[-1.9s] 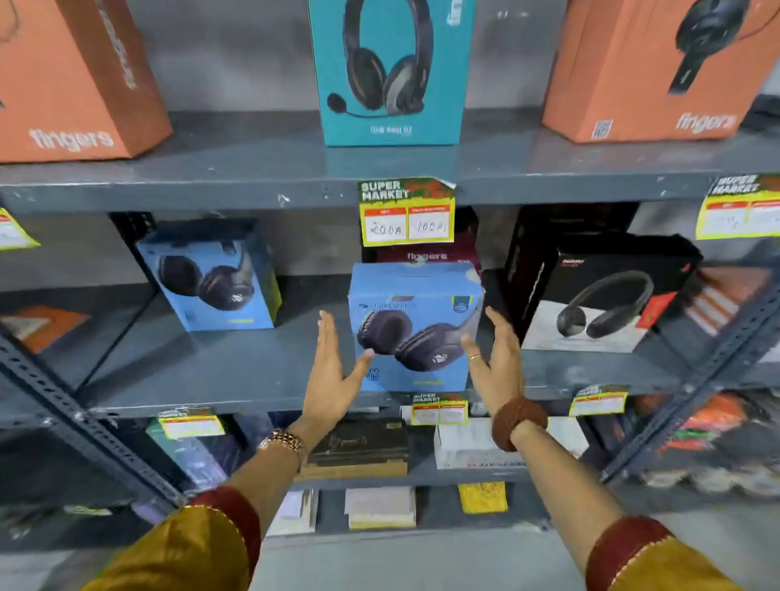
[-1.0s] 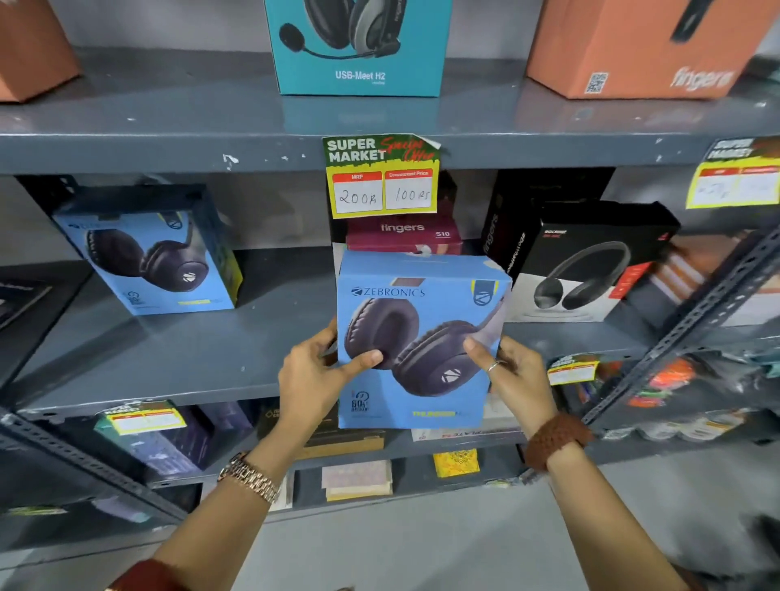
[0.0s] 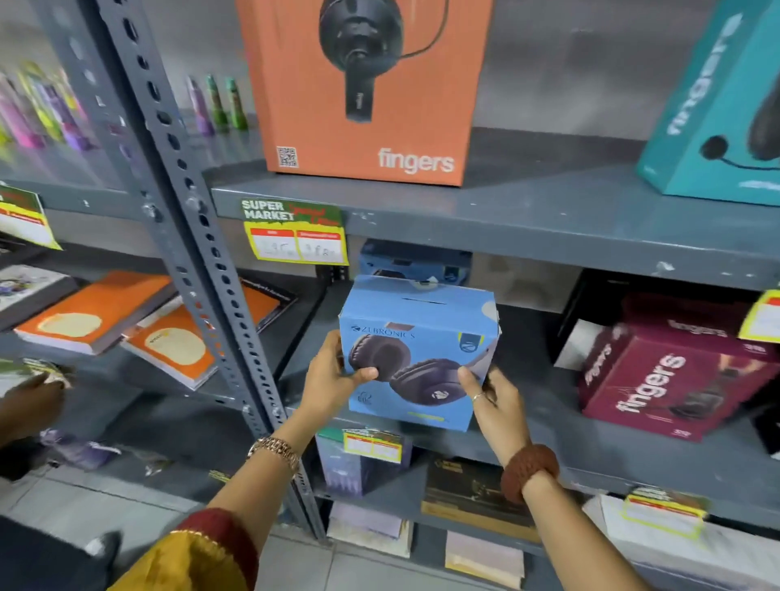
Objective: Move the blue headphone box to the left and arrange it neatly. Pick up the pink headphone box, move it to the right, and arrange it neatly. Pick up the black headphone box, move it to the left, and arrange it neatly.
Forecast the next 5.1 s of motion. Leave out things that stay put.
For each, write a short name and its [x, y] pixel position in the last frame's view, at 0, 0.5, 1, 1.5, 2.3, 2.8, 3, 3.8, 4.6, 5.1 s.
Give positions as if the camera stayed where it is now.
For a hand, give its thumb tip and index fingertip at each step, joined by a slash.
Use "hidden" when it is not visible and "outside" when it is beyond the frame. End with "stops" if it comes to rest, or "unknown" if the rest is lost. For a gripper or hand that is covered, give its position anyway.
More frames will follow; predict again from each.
blue Zebronics headphone box: [414, 357] [399, 344] stops
pink Fingers headphone box: [676, 372] [676, 372] [676, 372] [675, 378] [719, 510] [569, 408] [537, 375] [504, 368] stops
left hand: [376, 370]/[359, 326] [362, 359]/[350, 327] [453, 436]/[446, 413] [656, 389]/[590, 355] [685, 505]/[628, 458] [506, 443]/[497, 412] [481, 412]/[478, 387] [599, 481]/[595, 440] outside outside
right hand: [459, 368]/[456, 359] [446, 363]/[450, 346] [635, 456]/[637, 432] [734, 395]/[735, 378] outside [657, 424]/[628, 405] [618, 386]/[594, 375] outside outside outside

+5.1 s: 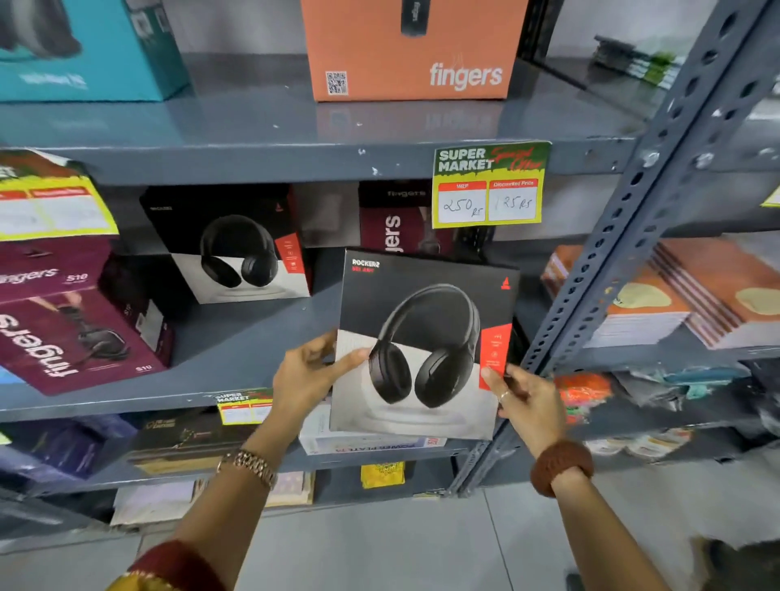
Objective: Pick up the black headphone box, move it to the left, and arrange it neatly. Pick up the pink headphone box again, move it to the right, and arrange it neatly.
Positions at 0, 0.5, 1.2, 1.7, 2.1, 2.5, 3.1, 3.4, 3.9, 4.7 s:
pink Fingers headphone box: [76, 319] [76, 319] [76, 319] [76, 319] [76, 319] [71, 332] [229, 387] [366, 328] [412, 289] [428, 290]
black and white Rockerz headphone box: [423, 345] [344, 373] [231, 289] [221, 295] stops
left hand: [368, 351]/[354, 337] [265, 391]/[262, 373] [178, 320]/[162, 295] [124, 378]/[106, 365] outside outside [101, 436]/[106, 404] [291, 353]/[297, 324] [359, 277]/[358, 267] [135, 355]/[154, 350]
right hand: [488, 367]/[483, 367] [401, 395]/[405, 386] [297, 304]/[291, 305] [267, 376]/[283, 345] [84, 327]/[124, 305] [51, 312]/[99, 301] [266, 396]/[274, 367] [444, 320]/[422, 317] [500, 262]/[473, 271] [379, 300]/[365, 282]

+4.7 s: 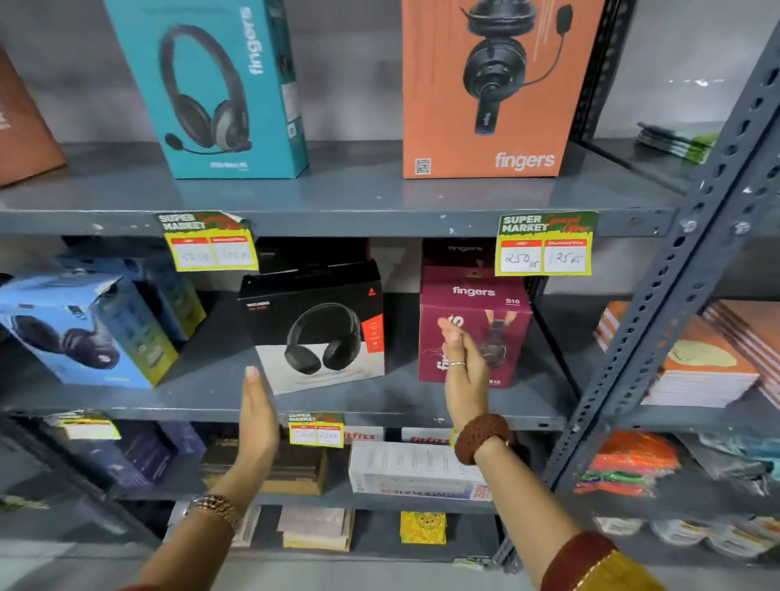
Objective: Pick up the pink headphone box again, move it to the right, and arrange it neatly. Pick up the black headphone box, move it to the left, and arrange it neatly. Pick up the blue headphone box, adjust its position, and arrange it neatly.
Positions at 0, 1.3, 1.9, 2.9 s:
blue Zebronics headphone box: [88, 333] [88, 333] [88, 333] [144, 338]
black and white Rockerz headphone box: [317, 331] [294, 324] [305, 329] [305, 329]
left hand: [248, 365]/[254, 365] [215, 306]/[232, 296] [189, 346]/[212, 331] outside/[15, 305]
right hand: [445, 334]/[433, 319] [351, 304]/[362, 305] [360, 308]/[368, 307] [102, 315]/[139, 321]

